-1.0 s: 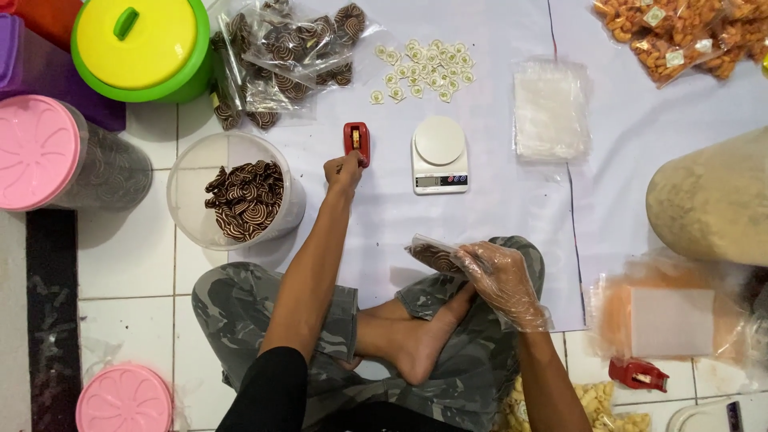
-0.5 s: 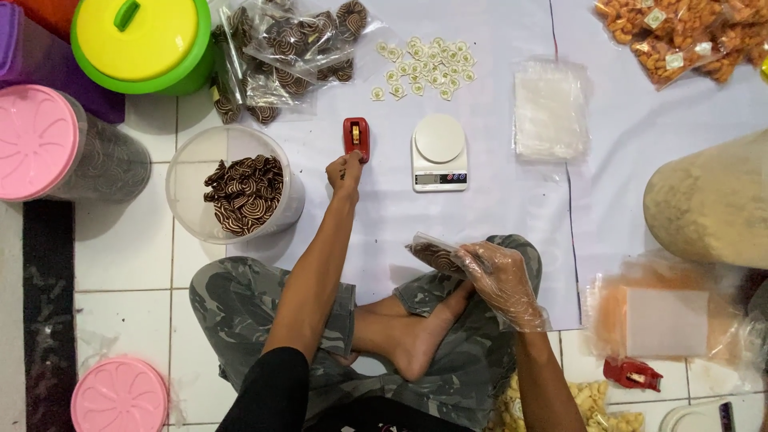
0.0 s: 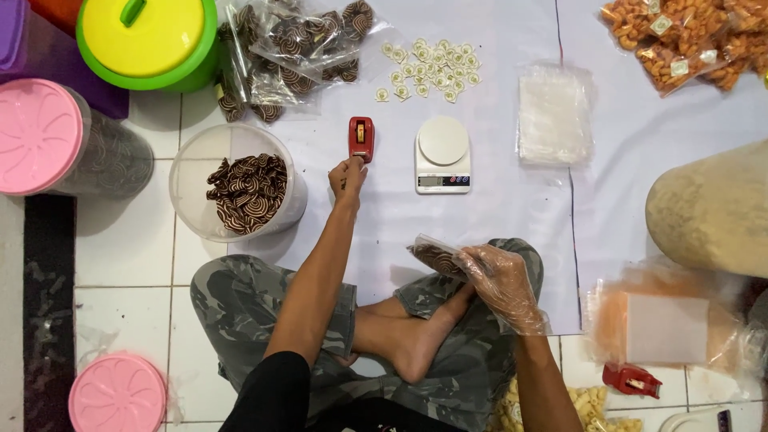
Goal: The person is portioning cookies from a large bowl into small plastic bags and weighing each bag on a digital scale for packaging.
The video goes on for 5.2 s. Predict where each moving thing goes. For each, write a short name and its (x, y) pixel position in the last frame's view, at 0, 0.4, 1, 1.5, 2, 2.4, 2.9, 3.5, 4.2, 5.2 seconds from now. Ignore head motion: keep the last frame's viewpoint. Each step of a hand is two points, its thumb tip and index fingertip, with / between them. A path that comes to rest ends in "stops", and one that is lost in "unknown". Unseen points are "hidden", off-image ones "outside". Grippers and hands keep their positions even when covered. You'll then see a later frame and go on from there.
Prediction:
small clear plastic bag of swirl cookies: (440, 257) (439, 258) (438, 260) (436, 262) (434, 262) (433, 262) (439, 261) (459, 250) (479, 289) (493, 359)
left hand: (361, 161)/(361, 165) (362, 159)/(363, 167) (365, 163)/(363, 165) (362, 159)/(359, 162) (360, 159)/(360, 160) (359, 160)/(361, 164) (359, 161)/(361, 166) (361, 167)/(363, 171) (473, 263)/(475, 191) (491, 332)/(502, 311)
right hand: (461, 253)/(460, 253) (459, 254)/(458, 255) (457, 256)/(456, 257) (454, 257)/(454, 258) (452, 257)/(453, 260) (453, 257)/(453, 260) (459, 256)/(458, 258) (484, 244)/(484, 246) (503, 276)/(500, 273) (522, 343)/(513, 346)

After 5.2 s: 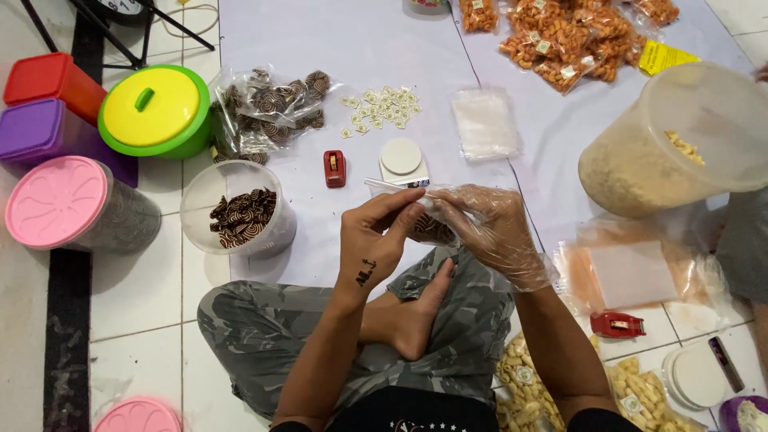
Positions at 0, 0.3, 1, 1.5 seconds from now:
left hand: (419, 203)/(422, 186) (418, 204)/(422, 183) (418, 204)/(418, 181) (420, 203)/(407, 203)
right hand: (436, 197)/(432, 202) (431, 201)/(426, 201) (425, 210)/(418, 206) (432, 213)/(422, 205)

